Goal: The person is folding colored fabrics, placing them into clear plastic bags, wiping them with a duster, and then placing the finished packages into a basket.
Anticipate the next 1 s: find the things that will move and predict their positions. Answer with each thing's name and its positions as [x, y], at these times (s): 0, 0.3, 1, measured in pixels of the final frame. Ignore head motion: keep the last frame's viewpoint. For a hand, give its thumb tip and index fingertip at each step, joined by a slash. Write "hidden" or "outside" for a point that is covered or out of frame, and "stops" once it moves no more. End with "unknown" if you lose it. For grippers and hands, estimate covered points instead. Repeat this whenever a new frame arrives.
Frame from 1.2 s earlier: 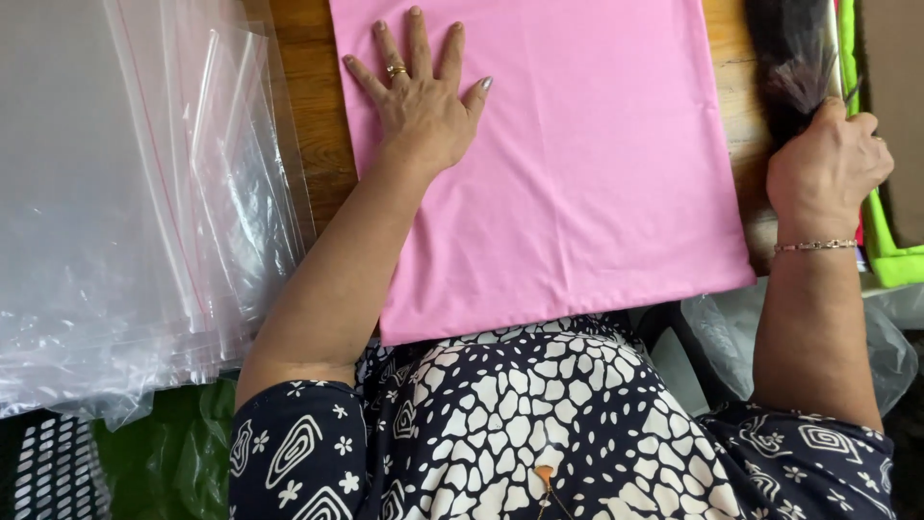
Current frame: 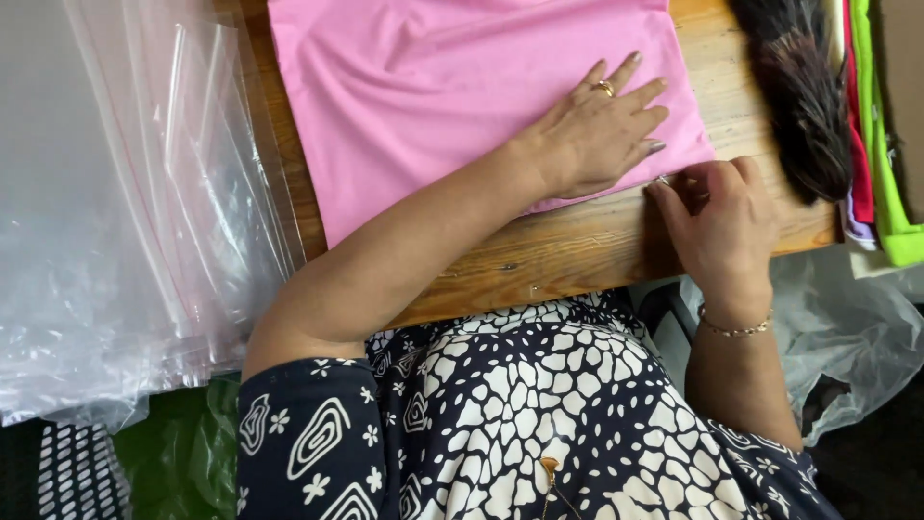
left hand: [658, 147]/[667, 111] [691, 157]/[697, 130] [694, 141]/[705, 109]
right hand: [656, 191]/[687, 182] [662, 173]/[666, 174] [463, 283]/[482, 288]

